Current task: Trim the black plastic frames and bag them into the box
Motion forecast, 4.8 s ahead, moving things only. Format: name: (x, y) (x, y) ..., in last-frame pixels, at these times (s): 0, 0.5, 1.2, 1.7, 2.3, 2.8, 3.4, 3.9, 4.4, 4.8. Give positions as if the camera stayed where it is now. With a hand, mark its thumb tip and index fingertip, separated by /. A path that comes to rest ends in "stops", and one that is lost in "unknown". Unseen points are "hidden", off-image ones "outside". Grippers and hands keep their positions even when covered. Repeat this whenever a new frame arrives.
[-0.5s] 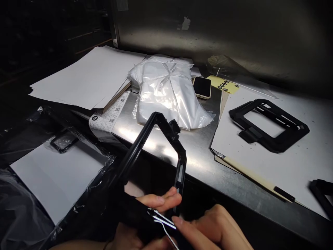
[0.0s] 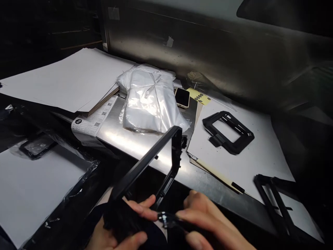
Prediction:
black plastic frame with tab: (141, 174) (147, 175) (115, 170) (119, 177) (125, 186) (129, 191) (125, 198) (161, 208) (146, 206) (104, 215)
clear plastic bag: hidden hidden (143, 104) (150, 109) (159, 111) (168, 119) (175, 151) (162, 189) (155, 196) (144, 200)
clear plastic bag: hidden hidden hidden hidden hidden hidden (247, 139) (223, 179) stops

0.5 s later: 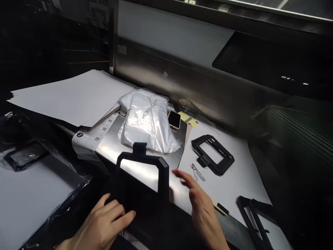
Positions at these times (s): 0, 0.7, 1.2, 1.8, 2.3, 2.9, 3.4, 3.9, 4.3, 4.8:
black plastic frame with tab: (140, 191) (110, 185) (114, 193) (119, 203) (123, 208) (118, 215) (152, 227) (137, 224) (95, 234) outside
clear plastic bag: hidden (141, 123) (147, 127) (154, 130) (162, 139) (167, 169) (154, 206) (147, 213) (137, 216) (125, 197)
clear plastic bag: hidden hidden hidden hidden hidden (226, 162) (209, 199) stops
left hand: (119, 218)/(136, 216) (92, 178)/(97, 187) unknown
right hand: (185, 182)/(178, 172) (151, 130)/(152, 126) (159, 126)/(161, 123) (175, 130)/(176, 128) (182, 148)/(181, 141) (183, 159)/(179, 158) (159, 202)/(158, 209) (171, 203)/(170, 213) (164, 206)/(164, 222) (125, 239)/(129, 243)

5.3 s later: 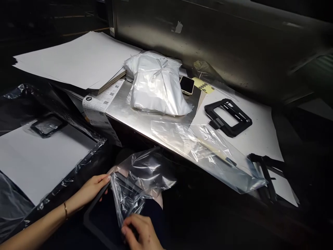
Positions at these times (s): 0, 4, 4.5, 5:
black plastic frame: (274, 179) (135, 177) (134, 169) hidden
clear plastic bag: (211, 154) (211, 154) (211, 154) (204, 116)
left hand: (113, 175)/(114, 184) (126, 157)/(134, 155) (146, 147)/(140, 157) unknown
right hand: (124, 227)/(124, 229) (171, 189)/(165, 174) (227, 162)/(232, 150) (211, 117)/(213, 114)

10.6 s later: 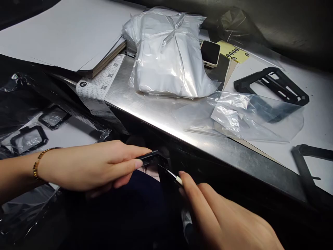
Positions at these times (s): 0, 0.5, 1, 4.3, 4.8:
left hand: (147, 162)/(146, 161) (147, 161)/(143, 175) (143, 159)/(152, 155) (146, 162)/(141, 177) (146, 163)/(149, 157)

